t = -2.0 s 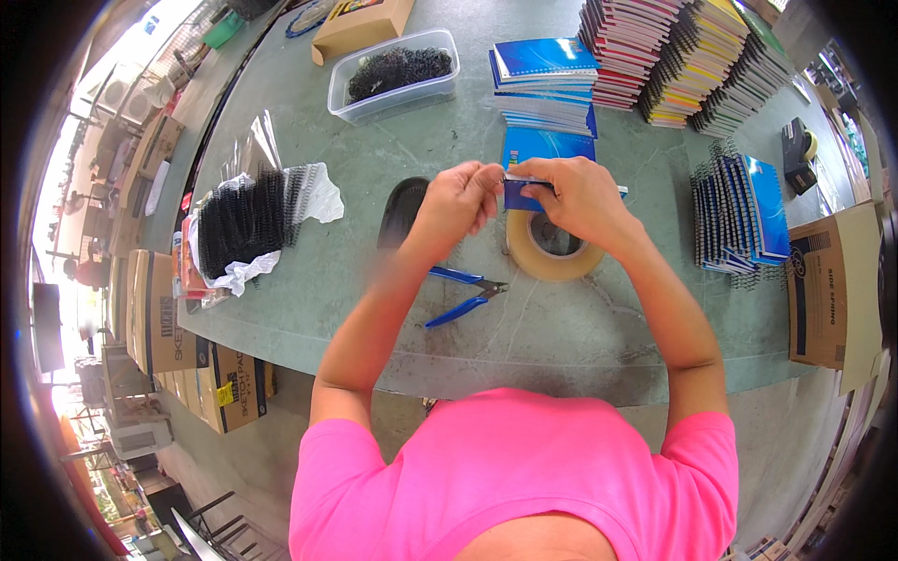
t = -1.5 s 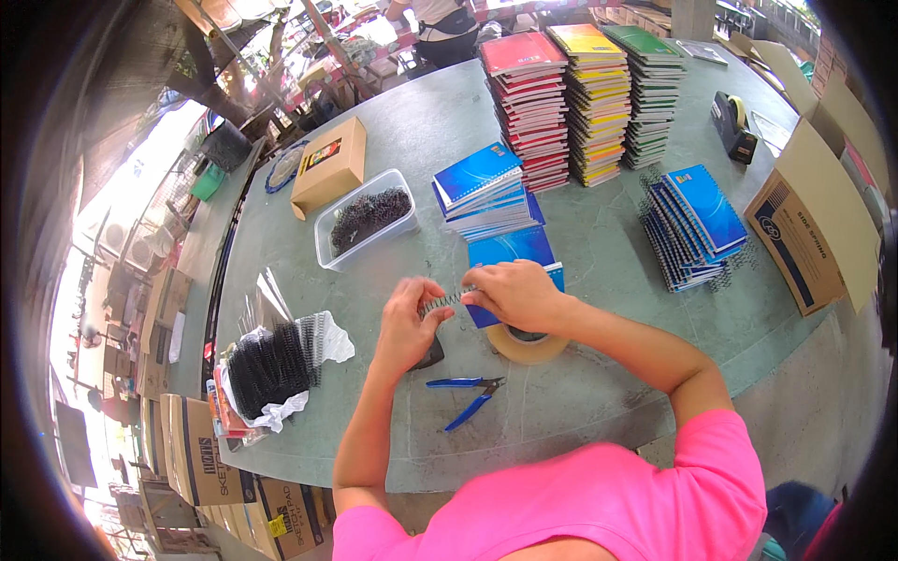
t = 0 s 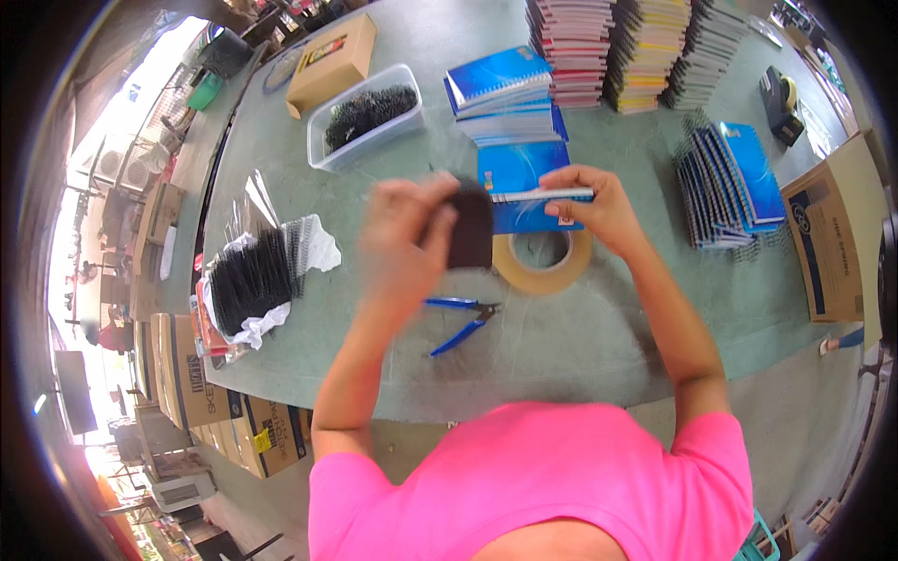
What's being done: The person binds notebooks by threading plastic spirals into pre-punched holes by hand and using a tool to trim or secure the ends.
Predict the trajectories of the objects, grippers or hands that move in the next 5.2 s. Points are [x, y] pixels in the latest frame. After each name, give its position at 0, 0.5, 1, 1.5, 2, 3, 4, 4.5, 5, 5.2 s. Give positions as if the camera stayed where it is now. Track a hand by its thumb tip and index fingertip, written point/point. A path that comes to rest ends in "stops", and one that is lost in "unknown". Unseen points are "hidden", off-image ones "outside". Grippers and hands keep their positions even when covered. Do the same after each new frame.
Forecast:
blue notebook: [533, 212] [539, 203] [554, 201] [562, 198] [507, 190] [516, 198] [592, 195] [757, 165] stops
black rubber pad: [463, 227] [485, 225] [520, 220] [532, 217] [444, 237] [415, 239] stops
black plastic spiral coil: [470, 198] [496, 184] [488, 188] [494, 186] [492, 175] [505, 189] [593, 187] [738, 160] [732, 167] [731, 164]
left hand: [461, 236]/[469, 210] [468, 201]/[469, 173] [503, 192]/[514, 166] [522, 200]/[532, 172] [433, 213]/[431, 192] [569, 206]/[566, 184] [580, 209]/[584, 181] [544, 204]/[544, 195] [495, 189]/[498, 173] [495, 198]/[500, 178]
right hand: [544, 206]/[538, 187] [538, 205]/[531, 186] [539, 208]/[528, 187] [537, 206]/[522, 187] [533, 194]/[522, 176] [561, 210]/[565, 206] [617, 196]/[613, 173] [743, 212]/[755, 191] [751, 215]/[759, 203] [739, 209]/[742, 198]

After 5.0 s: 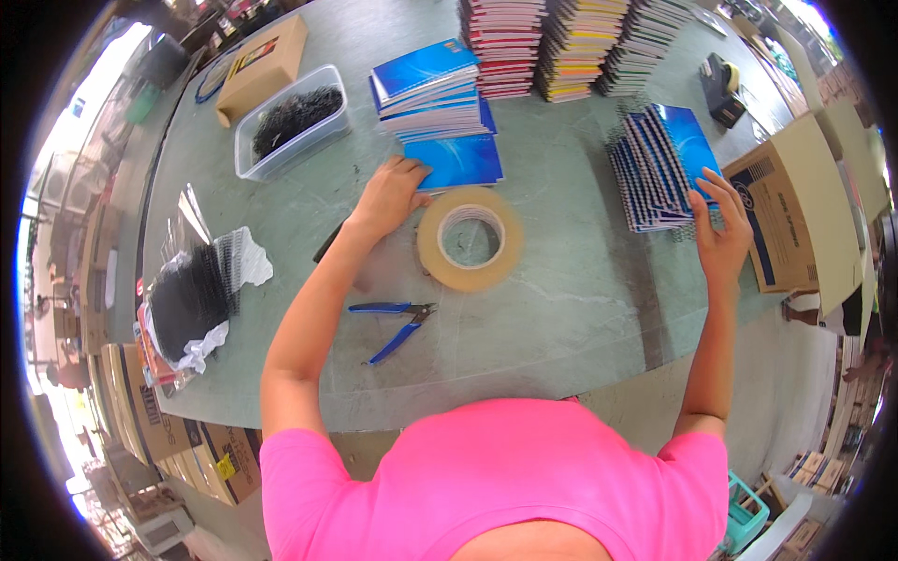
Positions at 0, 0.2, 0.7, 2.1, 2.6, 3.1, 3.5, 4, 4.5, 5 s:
blue notebook: [453, 161] [457, 161] [509, 150] [466, 196] [461, 197] [467, 196] [469, 196] [466, 195] [476, 189] [474, 189]
black rubber pad: [330, 243] [330, 243] [330, 243] [330, 243] [330, 243] [267, 212] [383, 215] [416, 238] [442, 230] [469, 235]
black plastic spiral coil: hidden hidden hidden [394, 208] [387, 202] [364, 219] [392, 198] [400, 189] [407, 170] [427, 176]
left hand: [423, 190]/[426, 173] [425, 198]/[428, 178] [442, 206]/[448, 192] [402, 214]/[391, 196] [398, 206]/[391, 195] [258, 222]/[242, 201] [364, 202]/[368, 173] [390, 208]/[397, 180] [415, 186]/[422, 155] [455, 206]/[470, 178]
right hand: [690, 194]/[698, 182] [677, 189]/[679, 178] [523, 155]/[511, 146] [439, 196]/[437, 189] [427, 195]/[420, 177] [483, 189]/[481, 178] [474, 193]/[469, 177] [471, 198]/[465, 187] [473, 200]/[464, 179] [475, 206]/[459, 186]

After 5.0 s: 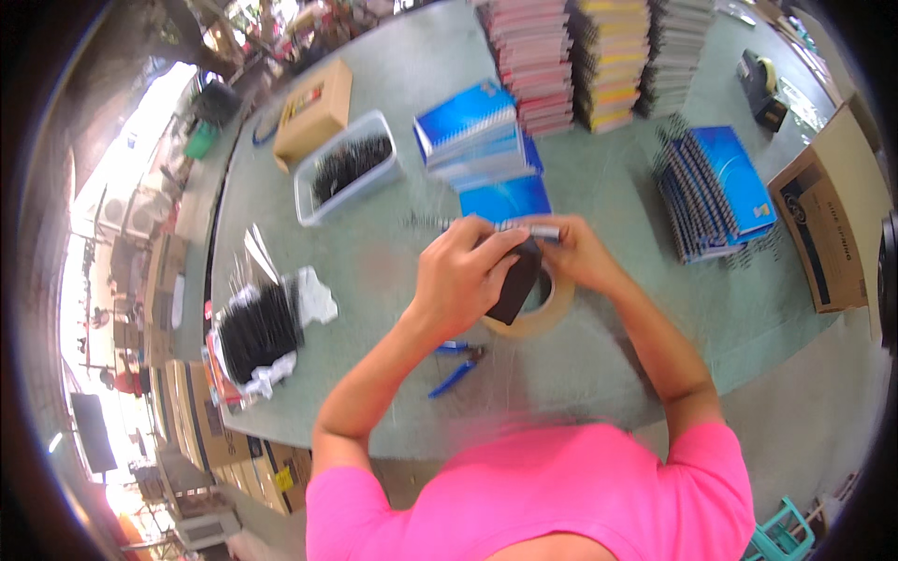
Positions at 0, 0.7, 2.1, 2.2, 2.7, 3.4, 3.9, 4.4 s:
blue notebook: [522, 233] [490, 250] [498, 249] [498, 250] [493, 257] [490, 268] [507, 240] [723, 165]
black rubber pad: [515, 282] [421, 312] stops
black plastic spiral coil: [474, 224] [469, 237] [475, 247] [475, 246] [485, 248] [474, 249] [489, 218] [703, 169]
left hand: [501, 255]/[512, 228] [424, 272]/[417, 249] [523, 252]/[509, 229] [532, 249]/[522, 225] [527, 249]/[531, 245] [533, 259]/[535, 240] [511, 259]/[499, 236] [551, 280]/[550, 258]
right hand: [524, 250]/[508, 230] [509, 244]/[498, 230] [531, 250]/[529, 254] [533, 250]/[524, 250] [525, 258]/[514, 248] [533, 260]/[529, 258] [550, 222]/[548, 207] [733, 155]/[742, 134]

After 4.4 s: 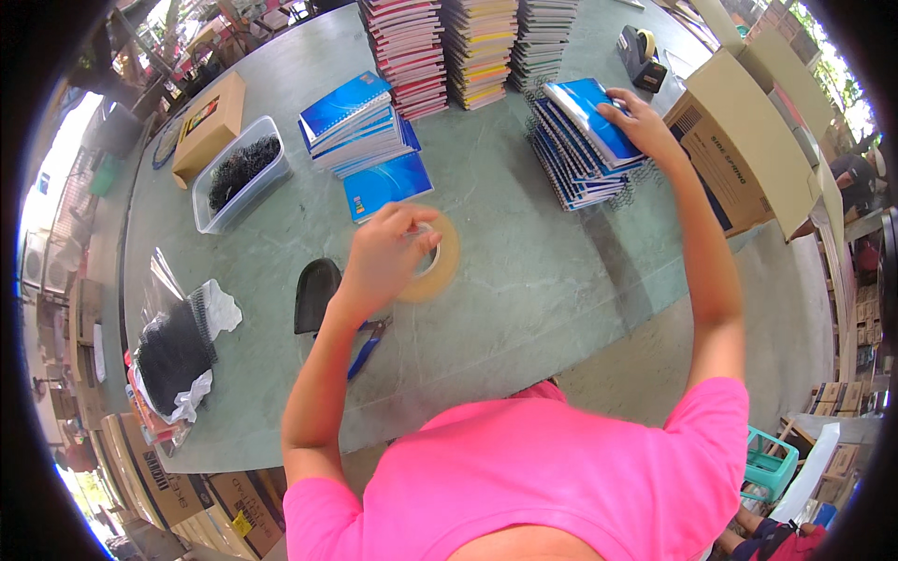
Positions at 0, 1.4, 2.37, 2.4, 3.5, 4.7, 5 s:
blue notebook: [387, 187] [373, 181] [379, 218] [375, 221] [362, 222] [367, 226] [361, 231]
black plastic spiral coil: hidden hidden [195, 303] [193, 298] [312, 243] [340, 241] [328, 241]
left hand: [432, 238]/[429, 219] [354, 220]/[358, 210] [206, 313]/[200, 319] [209, 312]/[202, 318] [324, 240]/[316, 228] [348, 243]/[340, 224] [340, 235]/[330, 229]
right hand: [604, 109]/[612, 91] [450, 166]/[452, 152] [380, 211]/[379, 196] [377, 213]/[375, 199] [364, 213]/[361, 203] [373, 219]/[352, 212] [352, 214]/[347, 206]

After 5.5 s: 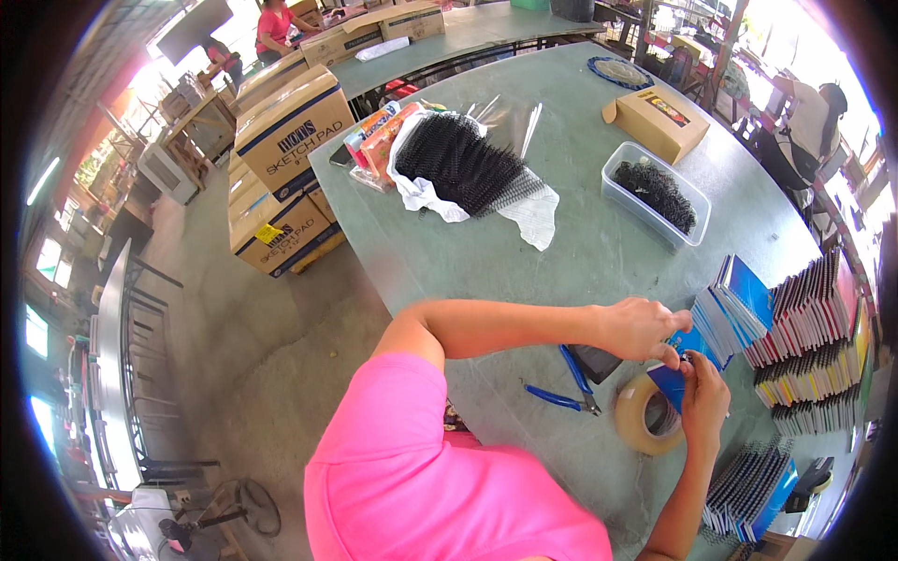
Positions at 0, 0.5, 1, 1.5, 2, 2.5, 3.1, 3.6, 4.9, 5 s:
black rubber pad: [600, 359] [600, 359] [600, 359] [600, 359] [600, 359] [600, 359] [600, 359] [600, 359] [661, 227] [666, 358]
blue-handled cutting pliers: [570, 388] [570, 388] [570, 388] [570, 388] [577, 397] [565, 391] [654, 344] [656, 348] [579, 408] [579, 408]
black plastic spiral coil: [665, 348] [671, 350] [657, 339] [650, 329] [645, 323] [659, 319] [648, 311] [653, 309] [654, 322] [669, 329]
left hand: [670, 370]/[675, 335] [677, 361]/[677, 347] [659, 357]/[660, 340] [608, 361]/[616, 350] [555, 407]/[580, 393] [523, 398]/[582, 382] [628, 353]/[638, 326] [633, 351]/[632, 323] [668, 201]/[664, 173] [682, 323]/[700, 306]
right hand: [682, 366]/[686, 355] [688, 374]/[691, 366] [675, 367]/[682, 358] [672, 361]/[683, 352] [671, 355]/[683, 358] [669, 354]/[680, 351] [670, 352]/[680, 349] [665, 355]/[675, 357] [686, 392]/[693, 378] [684, 390]/[692, 376]

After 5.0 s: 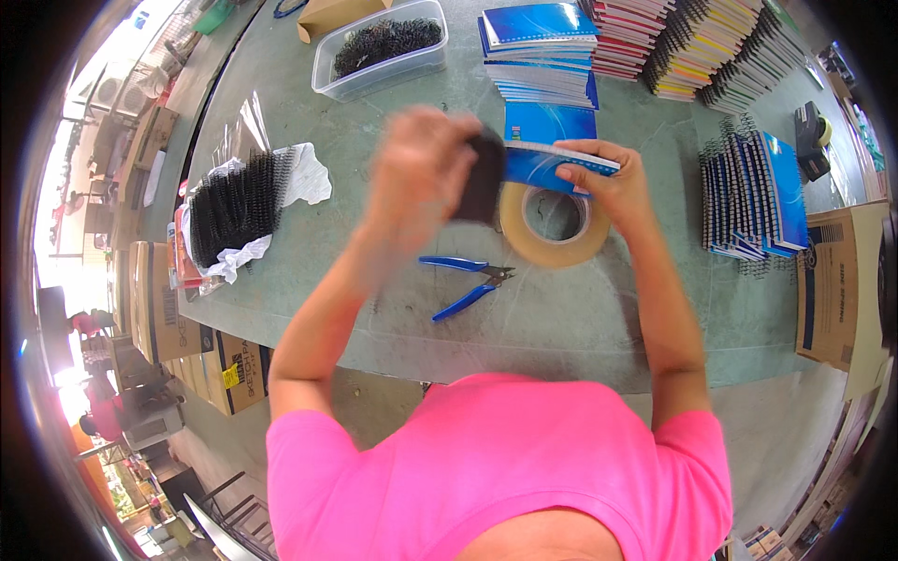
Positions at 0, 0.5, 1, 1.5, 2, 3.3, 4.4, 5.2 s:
blue notebook: [553, 168] [562, 176] [577, 182] [583, 182] [551, 170] [578, 171] [784, 194] [786, 199]
black rubber pad: [474, 175] [483, 145] [521, 138] [548, 133] [487, 221] [482, 244] [464, 213] [430, 137]
black plastic spiral coil: [463, 143] [475, 137] [515, 158] [533, 156] [532, 154] [540, 151] [756, 173] [769, 196]
left hand: [450, 132]/[444, 100] [484, 142]/[496, 115] [524, 151]/[542, 127] [548, 135]/[560, 115] [500, 195]/[509, 166] [583, 171]/[591, 156] [457, 268]/[473, 230] [452, 199]/[457, 183]
right hand: [561, 169]/[559, 148] [567, 184]/[563, 157] [568, 196]/[563, 169] [570, 195]/[557, 168] [573, 179]/[561, 157] [570, 186]/[565, 166] [752, 213]/[767, 185] [558, 156]/[549, 130]

